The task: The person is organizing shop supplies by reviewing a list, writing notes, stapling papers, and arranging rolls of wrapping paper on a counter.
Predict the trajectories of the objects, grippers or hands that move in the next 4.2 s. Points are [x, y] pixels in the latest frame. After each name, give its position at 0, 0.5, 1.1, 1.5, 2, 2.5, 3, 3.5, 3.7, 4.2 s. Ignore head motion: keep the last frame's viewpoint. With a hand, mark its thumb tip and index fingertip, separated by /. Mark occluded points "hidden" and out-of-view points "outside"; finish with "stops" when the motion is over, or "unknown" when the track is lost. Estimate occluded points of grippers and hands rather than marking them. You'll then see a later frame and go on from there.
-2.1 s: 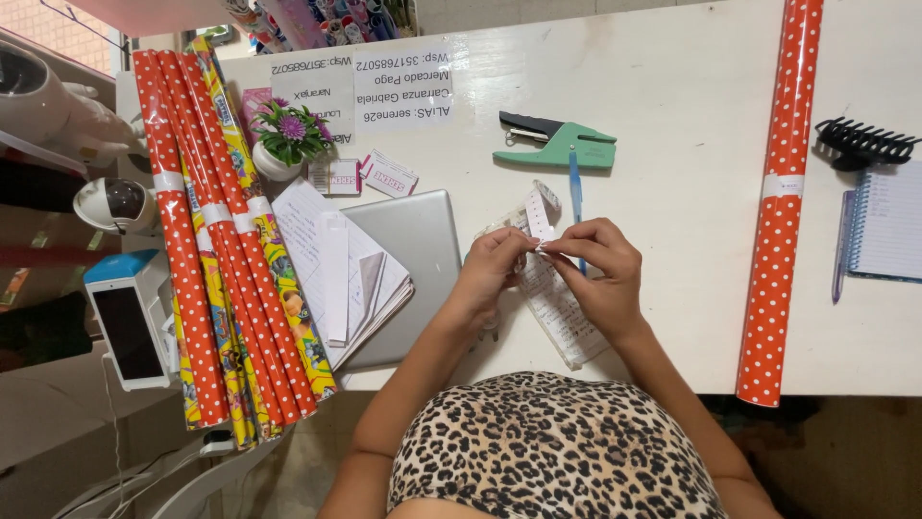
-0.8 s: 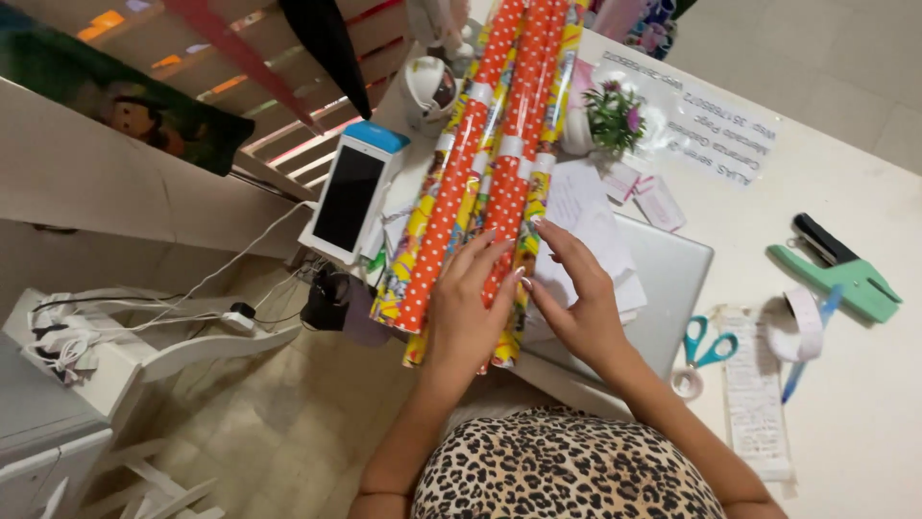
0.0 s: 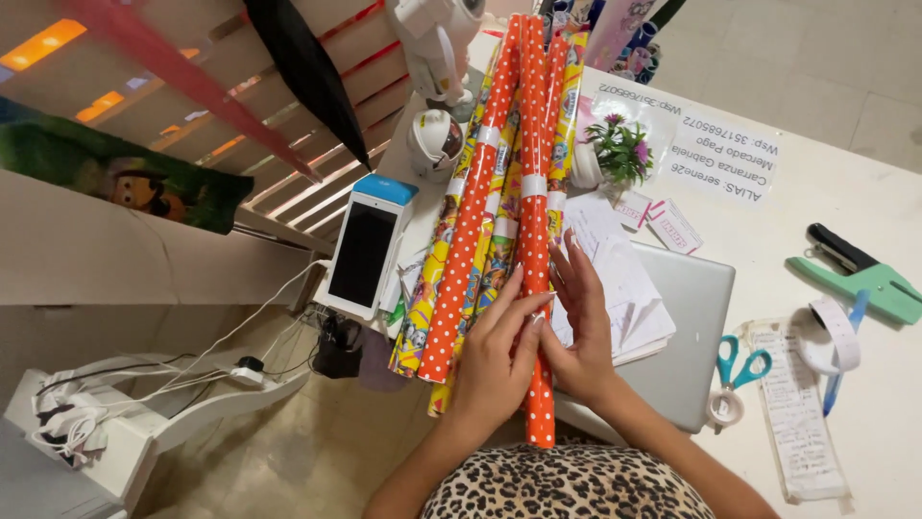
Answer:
red polka-dot wrapping paper roll: [534, 216] [763, 257] [898, 309] outside [884, 278] [900, 327] [895, 332] [899, 335] [921, 343] outside
left hand: [538, 321]/[548, 295] [753, 385]/[759, 333] outside outside outside outside outside outside outside outside
right hand: [540, 317]/[575, 251] [710, 402]/[848, 381] [846, 448]/outside [867, 428]/outside [854, 430]/outside outside outside outside outside outside

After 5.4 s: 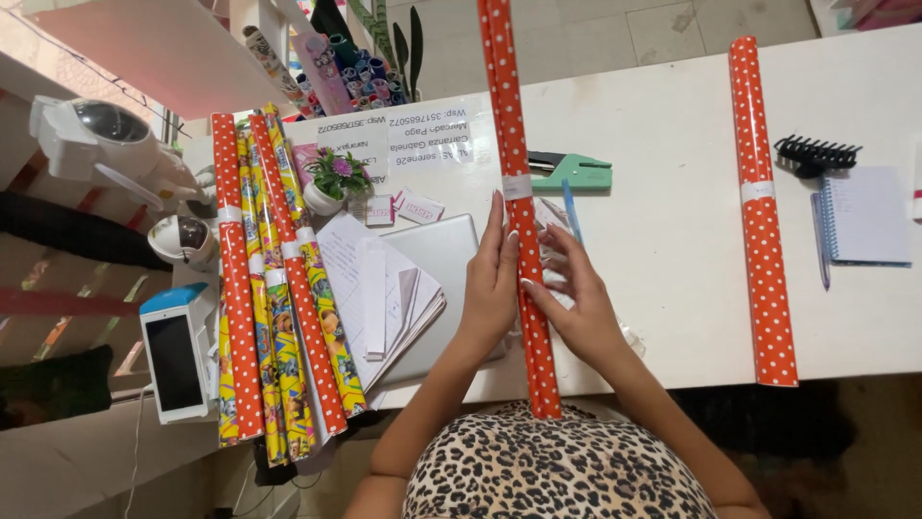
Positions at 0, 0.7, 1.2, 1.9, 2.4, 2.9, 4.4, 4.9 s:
red polka-dot wrapping paper roll: [519, 199] [702, 204] [719, 200] [730, 197] stops
red polka-dot wrapping paper roll: [294, 262] [294, 262] [294, 262] [294, 262] [294, 262] [294, 262] [255, 263] [179, 303]
left hand: [511, 240]/[497, 195] [725, 266]/[719, 217] [749, 248]/[753, 207] [675, 275]/[686, 229] [515, 295]/[513, 256] [387, 339]/[373, 300] [257, 369]/[226, 341] [234, 433]/[194, 427]
right hand: [525, 286]/[550, 227] [719, 254]/[745, 221] [739, 263]/[747, 218] [678, 286]/[681, 233] [532, 301]/[515, 255] [413, 332]/[381, 295] [279, 390]/[240, 344] [238, 445]/[184, 422]

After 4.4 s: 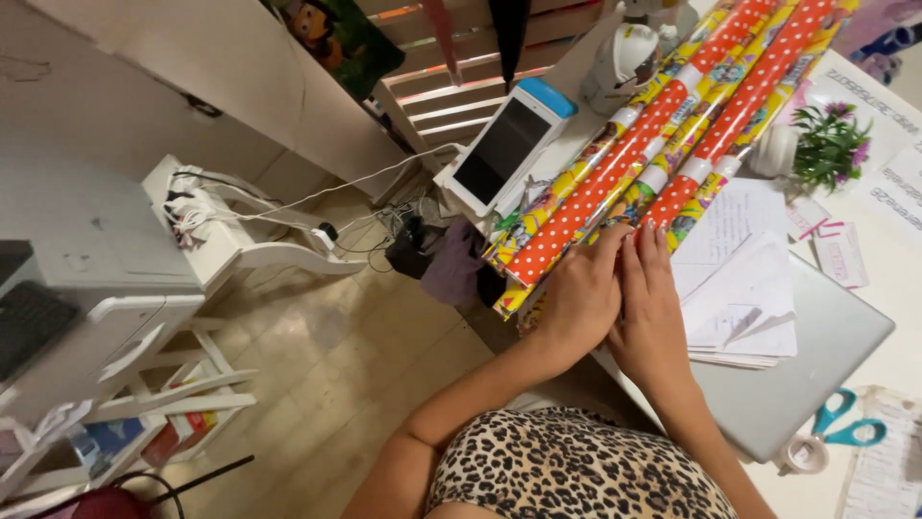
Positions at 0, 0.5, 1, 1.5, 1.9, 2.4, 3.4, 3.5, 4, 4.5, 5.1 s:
red polka-dot wrapping paper roll: [696, 170] [668, 164] [470, 249] [623, 221] [889, 264] outside outside stops
roll of white price labels: outside outside outside outside outside outside outside outside outside outside [918, 439]
blue ballpoint pen: outside outside outside outside outside outside outside outside outside outside [892, 490]
left hand: [611, 267]/[630, 226] [594, 326]/[577, 289] [515, 379]/[473, 311] [625, 364]/[603, 289] [797, 400]/[826, 327] outside outside outside outside outside outside
right hand: [599, 298]/[627, 236] [578, 332]/[592, 286] [515, 423]/[493, 381] [604, 400]/[608, 361] [768, 424]/[814, 393] outside outside outside outside outside outside

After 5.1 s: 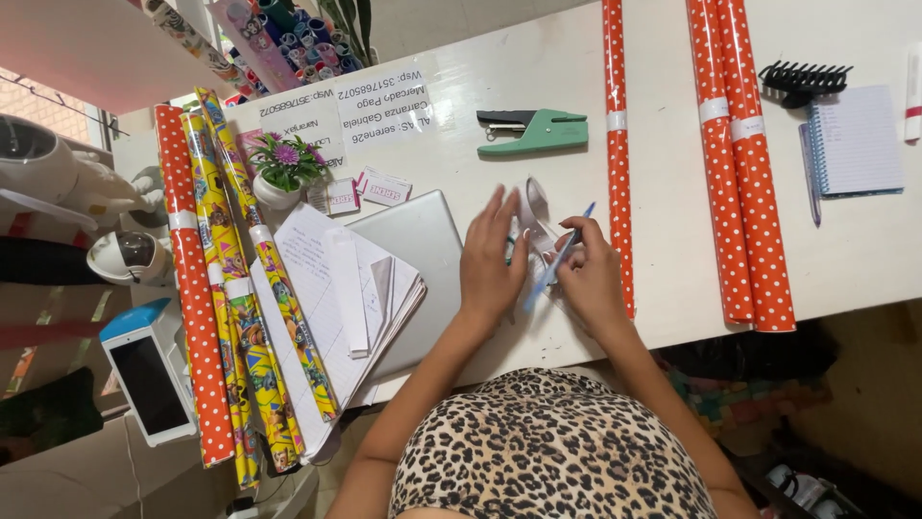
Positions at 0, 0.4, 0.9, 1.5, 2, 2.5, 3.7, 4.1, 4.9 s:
roll of white price labels: [536, 216] [523, 192] stops
blue ballpoint pen: [559, 257] [565, 241] [573, 235] [598, 230] [595, 250] stops
left hand: [523, 233]/[515, 192] [519, 259]/[547, 233] [517, 265]/[539, 240] [516, 260]/[533, 237] stops
right hand: [549, 258]/[564, 230] [563, 254]/[565, 227] [560, 228]/[577, 219] [542, 224]/[542, 227] [535, 234]/[530, 234] [533, 229]/[528, 232] [537, 227]/[533, 233] stops

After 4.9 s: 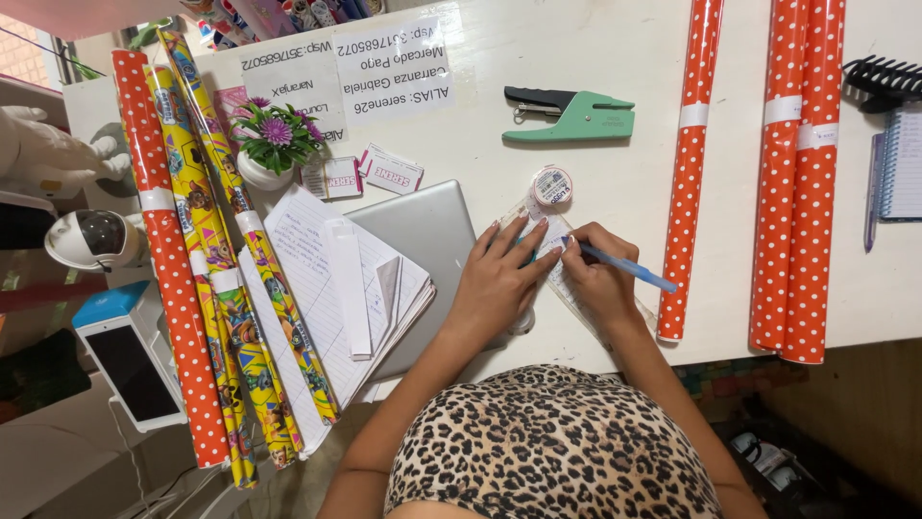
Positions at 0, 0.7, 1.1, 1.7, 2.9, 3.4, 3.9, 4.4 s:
red polka-dot wrapping paper roll: [693, 125] [693, 125] [693, 125] [693, 125] [693, 125] [693, 125] [693, 125] [710, 105]
roll of white price labels: [550, 192] [547, 189] [547, 189] [553, 198] [556, 212] [568, 200] [555, 194] [555, 194]
blue ballpoint pen: [619, 264] [629, 217] [574, 187] [578, 174] stops
left hand: [541, 271]/[559, 253] [541, 276]/[565, 252] [537, 272]/[556, 248] [544, 237]/[548, 248] [551, 244]/[544, 257] [583, 245]/[588, 225] [699, 211]/[694, 171] [726, 150]/[709, 86]
right hand: [571, 240]/[565, 243] [594, 228]/[596, 237] [577, 243]/[589, 229] [568, 249]/[575, 224] [568, 261]/[565, 267] [629, 244]/[648, 214] [686, 223]/[741, 141] [714, 216]/[828, 158]

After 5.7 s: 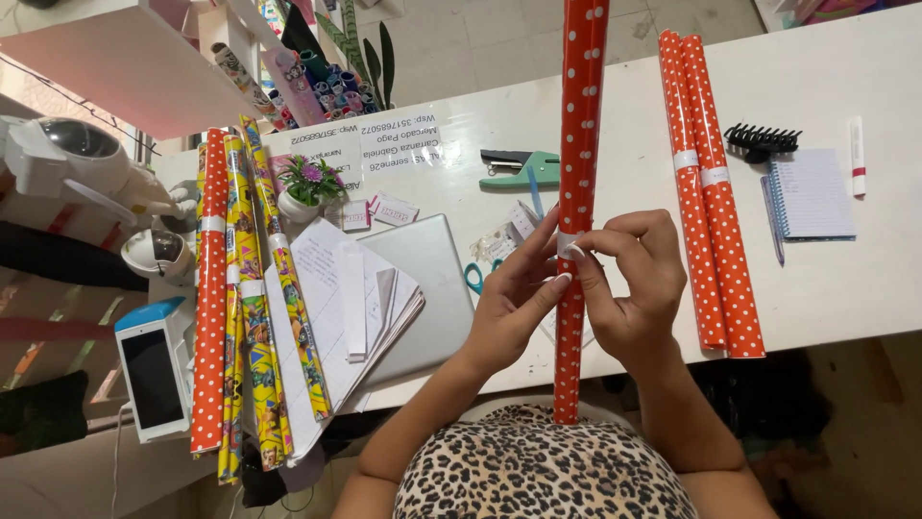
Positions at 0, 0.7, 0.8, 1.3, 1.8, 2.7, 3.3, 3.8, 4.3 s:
red polka-dot wrapping paper roll: [572, 238] [570, 252] [572, 255] [569, 246] [595, 212] [666, 169] stops
left hand: [573, 278]/[559, 206] [562, 275]/[538, 204] [563, 274]/[544, 209] [557, 254]/[560, 216] [612, 256]/[599, 222] [668, 213]/[670, 182] [636, 237]/[647, 193] [548, 273]/[548, 240] [492, 268]/[492, 240]
right hand: [581, 244]/[577, 246] [574, 262]/[610, 251] [575, 261]/[608, 252] [580, 248]/[597, 237] [610, 261]/[611, 229] [669, 239]/[680, 188] [643, 259]/[647, 199] [555, 279]/[544, 229] [509, 267]/[500, 235]

